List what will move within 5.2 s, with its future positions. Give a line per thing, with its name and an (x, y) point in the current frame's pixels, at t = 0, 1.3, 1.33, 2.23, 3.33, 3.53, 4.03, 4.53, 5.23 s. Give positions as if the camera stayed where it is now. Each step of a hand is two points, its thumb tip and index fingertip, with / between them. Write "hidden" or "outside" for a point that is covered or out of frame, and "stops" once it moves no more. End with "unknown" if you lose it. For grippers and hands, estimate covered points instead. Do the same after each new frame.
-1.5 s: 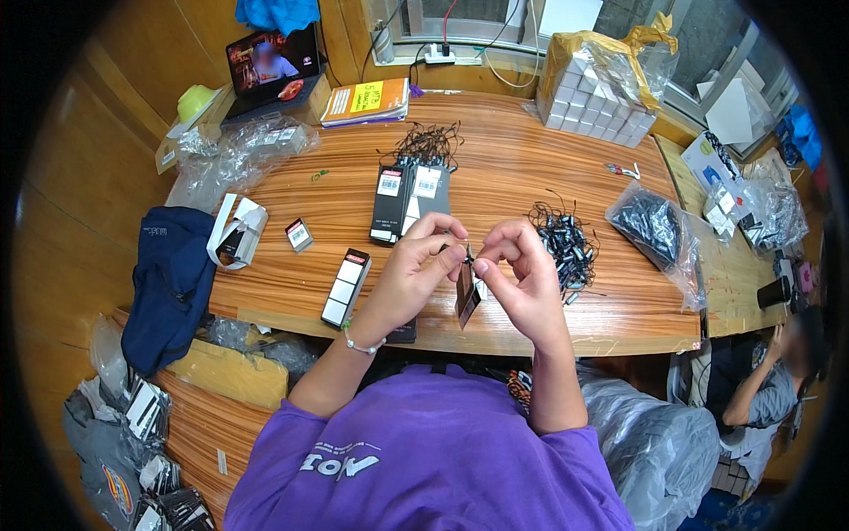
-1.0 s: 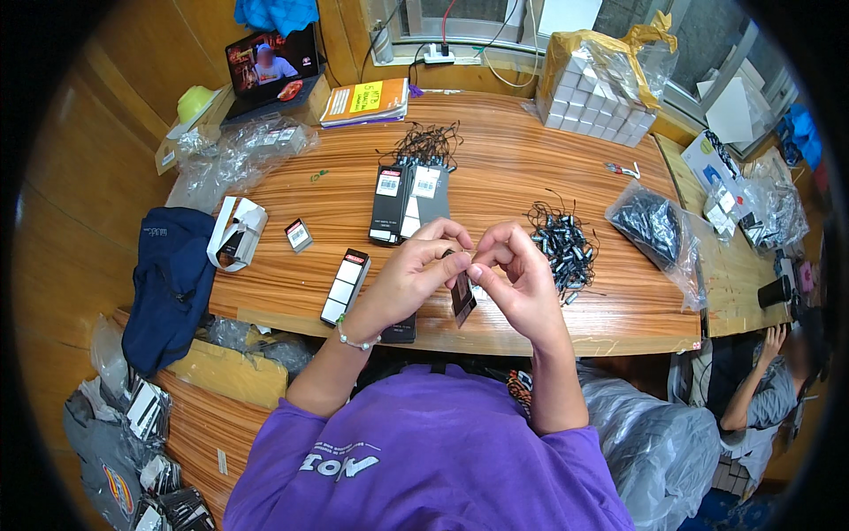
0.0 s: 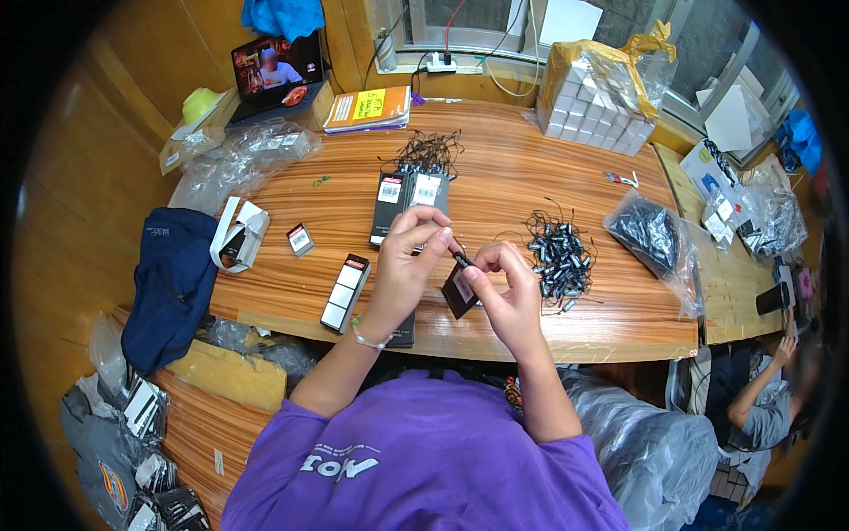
black hang tag with barcode label: (460, 291) (442, 309) (442, 313) (408, 309) (418, 285) (420, 291) (420, 290) (416, 204) (424, 199)
black string with plastic seal: (459, 256) (486, 257) (487, 257) (474, 245) (483, 246) (486, 250) (489, 230) (448, 134) (427, 176)
left hand: (450, 238)/(454, 249) (463, 286)/(471, 273) (463, 289)/(472, 275) (429, 284)/(456, 272) (432, 312)/(452, 266) (433, 318)/(450, 275) (432, 319)/(444, 273) (425, 182)/(425, 168) (408, 197)/(400, 181)
right hand: (465, 274)/(480, 270) (540, 183)/(522, 205) (543, 176)/(525, 198) (561, 133)/(542, 157) (613, 125)/(591, 152) (615, 123)/(593, 149) (612, 109)/(596, 130) (485, 44)/(475, 59) (417, 118)/(415, 130)

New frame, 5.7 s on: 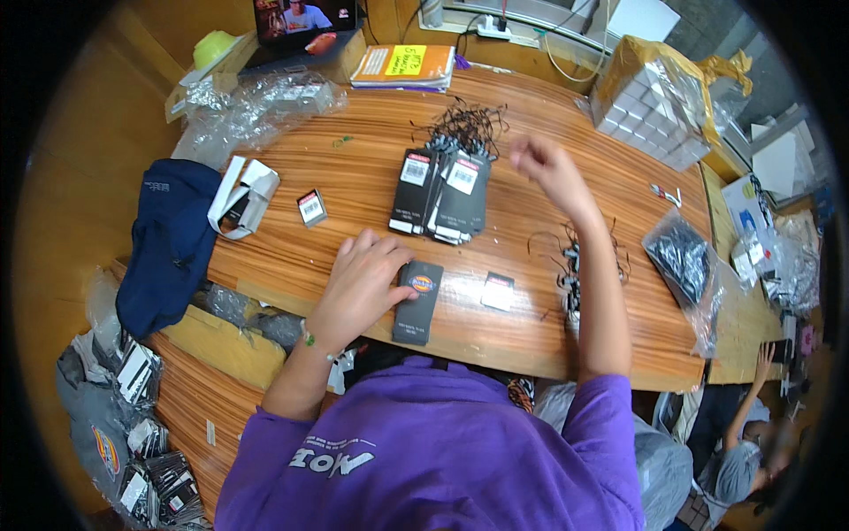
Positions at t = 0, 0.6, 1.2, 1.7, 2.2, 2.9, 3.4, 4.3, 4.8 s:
black hang tag card: (417, 303) (416, 297) (445, 320) (460, 323) (548, 295) (509, 318) (509, 259) (532, 248) (531, 247)
small barcode label with red stripe: (497, 291) (496, 293) (452, 307) (465, 311) (558, 296) (522, 317) (512, 259) (529, 255) hidden
black string with plastic seal: hidden hidden hidden hidden (568, 259) (558, 271) (556, 302) (529, 295) (528, 265)
left hand: (411, 295)/(409, 256) (419, 286)/(421, 256) (442, 300)/(445, 275) (457, 303)/(462, 283) (550, 283)/(556, 278) (524, 303)/(531, 294) (507, 247)/(512, 227) (515, 259)/(522, 244) (515, 264)/(523, 249)
right hand: (510, 157)/(513, 154) (501, 291)/(506, 278) (531, 276)/(533, 266) (559, 242)/(567, 237) (574, 247)/(574, 247) (643, 224)/(633, 220) (558, 266)/(552, 269) (535, 255)/(527, 261) (527, 256)/(538, 258)

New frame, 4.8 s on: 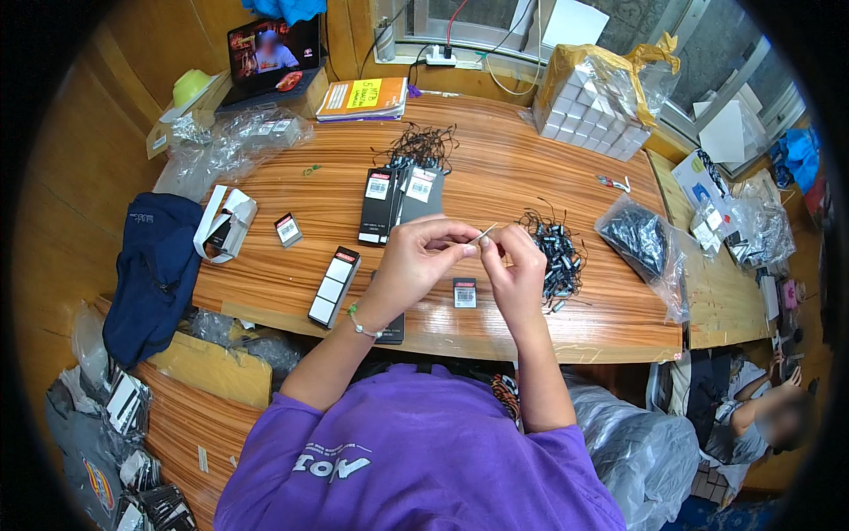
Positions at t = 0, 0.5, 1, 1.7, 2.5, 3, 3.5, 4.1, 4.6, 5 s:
black hang tag card: (483, 234) (481, 246) (475, 287) (488, 300) (428, 283) (438, 302) (427, 316) (425, 301) (436, 262) (466, 293)
black string with plastic seal: (484, 252) (483, 268) (516, 281) (512, 295) (446, 269) (450, 276) (456, 275) (469, 256) (486, 258) (460, 265)
narrow tag with white panels: (334, 285) (334, 285) (333, 285) (332, 285) (415, 261) (440, 260) (388, 226) (418, 280) hidden hidden
left hand: (471, 250)/(476, 236) (462, 259)/(478, 251) (403, 259)/(403, 214) (335, 268)/(335, 242) (433, 263)/(434, 245) (439, 274)/(442, 255) (438, 275)/(449, 264) (438, 270)/(437, 251) (443, 273)/(442, 253) (450, 271)/(449, 258)
right hand: (482, 244)/(492, 245) (493, 250)/(492, 250) (565, 232)/(558, 228) (540, 244)/(535, 238) (455, 256)/(465, 232) (457, 260)/(476, 251) (467, 246)/(462, 243) (544, 219)/(533, 217) (555, 229)/(541, 223) (527, 242)/(515, 229)

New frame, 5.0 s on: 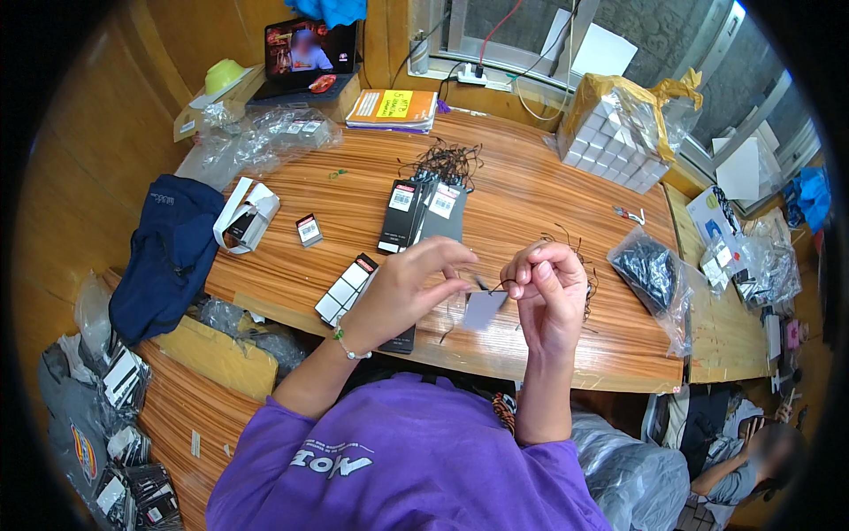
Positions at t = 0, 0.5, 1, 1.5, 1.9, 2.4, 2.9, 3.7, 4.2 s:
black hang tag card: (483, 309) (501, 303) (478, 292) (473, 325) (472, 301) (465, 327) (456, 291) (402, 211) (405, 207)
small barcode label with red stripe: hidden hidden hidden (477, 318) (473, 321) (468, 324) (461, 283) (406, 196) (409, 193)
black string with plastic seal: (480, 283) (503, 286) (487, 278) (483, 277) (482, 279) (478, 288) (482, 228) (426, 166) (424, 176)
left hand: (468, 287)/(469, 275) (486, 309)/(486, 294) (477, 285)/(486, 271) (473, 277)/(474, 264) (473, 280)/(476, 268) (472, 290)/(473, 282) (458, 273)/(455, 243) (406, 187)/(409, 176) (379, 231)/(376, 207)
right hand: (546, 266)/(535, 253) (562, 260)/(555, 250) (542, 268)/(539, 250) (498, 285)/(508, 267) (489, 284)/(500, 270) (481, 293)/(480, 290) (495, 238)/(475, 252) (464, 92)/(453, 101) (442, 132)/(438, 140)

